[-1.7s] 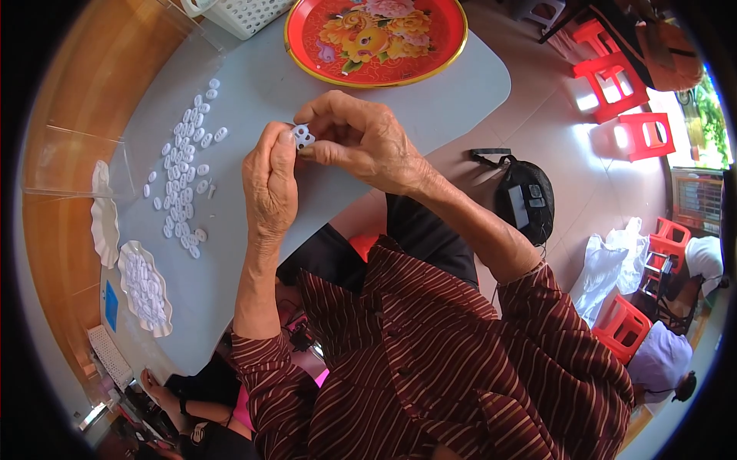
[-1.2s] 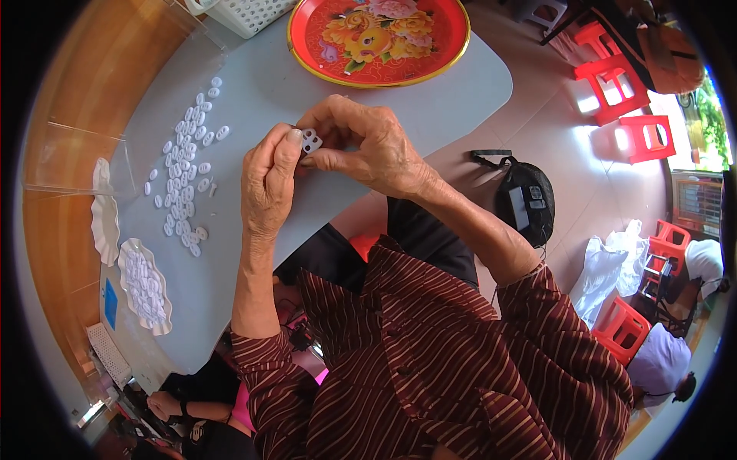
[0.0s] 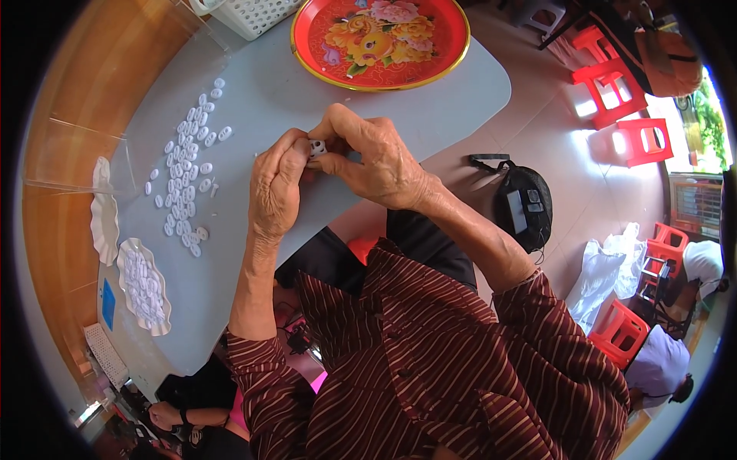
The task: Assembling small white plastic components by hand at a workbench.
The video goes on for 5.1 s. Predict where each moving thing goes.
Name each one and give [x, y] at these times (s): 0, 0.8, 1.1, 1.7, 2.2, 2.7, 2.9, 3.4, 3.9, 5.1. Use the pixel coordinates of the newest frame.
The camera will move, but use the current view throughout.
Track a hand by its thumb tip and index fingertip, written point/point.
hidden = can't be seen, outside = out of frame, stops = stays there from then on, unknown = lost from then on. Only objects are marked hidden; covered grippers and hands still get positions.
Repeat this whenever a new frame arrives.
white plastic cord lock piece: [317, 147] [308, 130] [310, 128] [307, 130] [309, 139] [309, 144] [297, 139] [302, 139] [311, 139] [312, 146]
left hand: [301, 136]/[307, 152] [296, 128]/[308, 136] [298, 129]/[306, 131] [294, 132]/[296, 150] [296, 137]/[297, 152] [298, 142]/[299, 155] [288, 136]/[296, 150] [284, 134]/[300, 146] [290, 134]/[306, 144] [294, 135]/[302, 160]
right hand: [318, 163]/[324, 140] [322, 124]/[314, 123] [317, 132]/[318, 130] [322, 129]/[316, 126] [321, 154]/[312, 129] [325, 146]/[311, 139] [315, 130]/[306, 138] [315, 130]/[314, 143] [318, 126]/[316, 141] [316, 156]/[303, 143]

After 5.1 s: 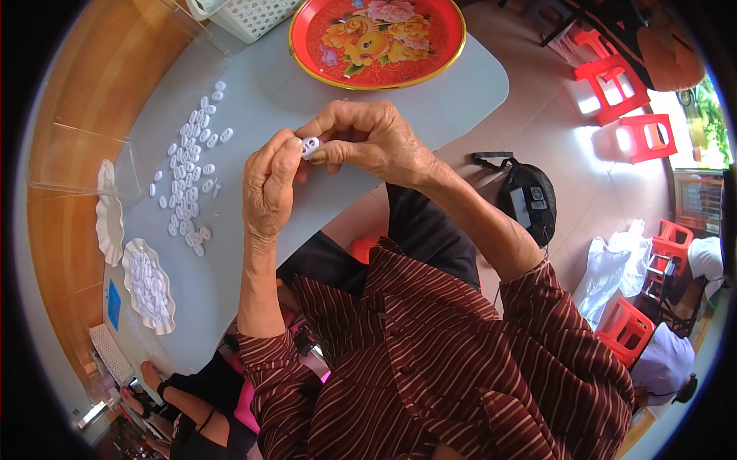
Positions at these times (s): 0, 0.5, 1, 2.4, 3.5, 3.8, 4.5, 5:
white plastic cord lock piece: [310, 146] [313, 145] [306, 157] [299, 168] [271, 167] [278, 153] [285, 175] [289, 186]
left hand: [292, 136]/[301, 160] [293, 134]/[290, 160] [263, 128]/[286, 157] [327, 443]/[396, 432] [254, 166]/[277, 183] [272, 163]/[296, 166] [283, 175]/[292, 181] [289, 185]/[296, 187]
right hand: [314, 156]/[301, 143] [311, 168]/[303, 138] [312, 172]/[308, 150] [308, 160]/[305, 153] [283, 160]/[270, 156] [290, 150]/[289, 150] [320, 61]/[320, 57] [384, 67]/[391, 68]

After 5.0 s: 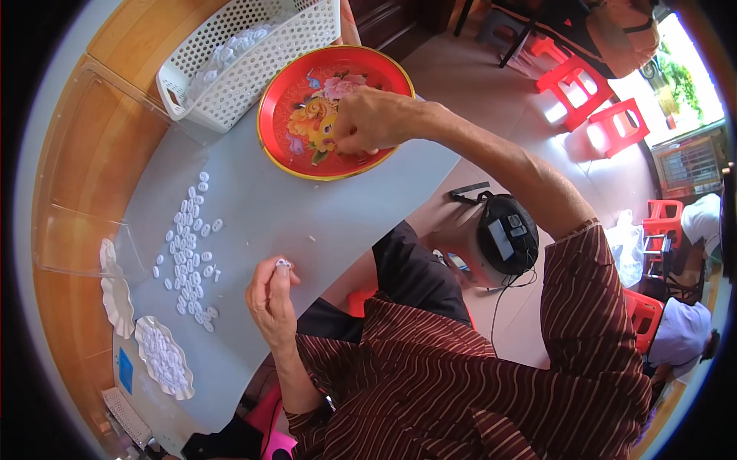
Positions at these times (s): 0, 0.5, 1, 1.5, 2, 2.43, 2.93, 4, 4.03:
white plastic cord lock piece: [283, 264] [290, 264] [292, 261] [297, 256] [278, 258] [277, 247] [281, 234] stops
left hand: [283, 264]/[289, 264] [286, 267]/[292, 266] [289, 263]/[293, 262] [294, 257]/[297, 259] [276, 259]/[286, 260] [271, 249]/[284, 250] [281, 237]/[290, 237] stops
right hand: [351, 144]/[357, 143] [354, 139]/[353, 140] [356, 132]/[352, 134] [357, 131]/[354, 126] [295, 236]/[292, 233] [287, 232]/[278, 221] [287, 222]/[282, 211] [290, 227]/[280, 210] [290, 227]/[280, 209]

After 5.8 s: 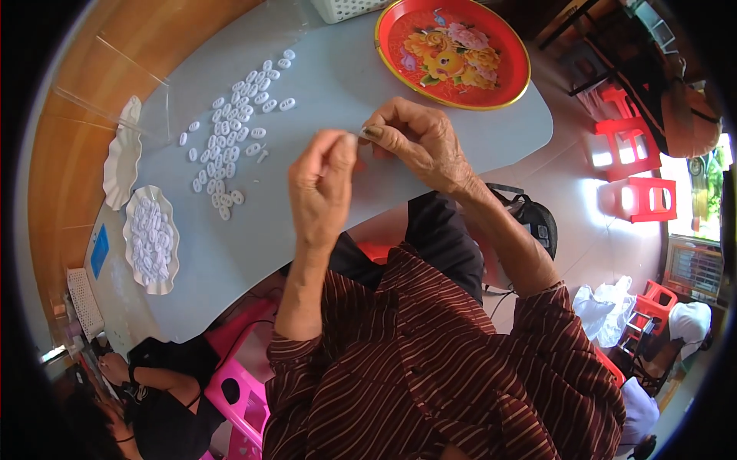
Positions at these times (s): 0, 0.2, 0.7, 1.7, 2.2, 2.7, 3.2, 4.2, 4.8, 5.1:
white plastic cord lock piece: [363, 137] [361, 138] [361, 136] [377, 117] [375, 117] [373, 122] [368, 120] [370, 119] [376, 114] [376, 113]
white oval plastic shell: [287, 103] [287, 103] [295, 101] [361, 119] [352, 111] [366, 111] [355, 112] [359, 107] [363, 98] [364, 100]
left hand: [349, 137]/[353, 143] [282, 109]/[282, 100] [286, 107]/[286, 101] [352, 130]/[356, 114] [345, 112]/[349, 105] [351, 105]/[355, 99] [348, 116]/[356, 105] [350, 106]/[362, 113] stops
right hand: [369, 132]/[374, 135] [366, 135]/[370, 138] [366, 141]/[367, 139] [383, 119]/[381, 118] [382, 116]/[380, 118] [378, 124]/[377, 107] [379, 125]/[377, 109] [379, 124]/[374, 109] [382, 122]/[378, 106] [383, 119]/[380, 106]

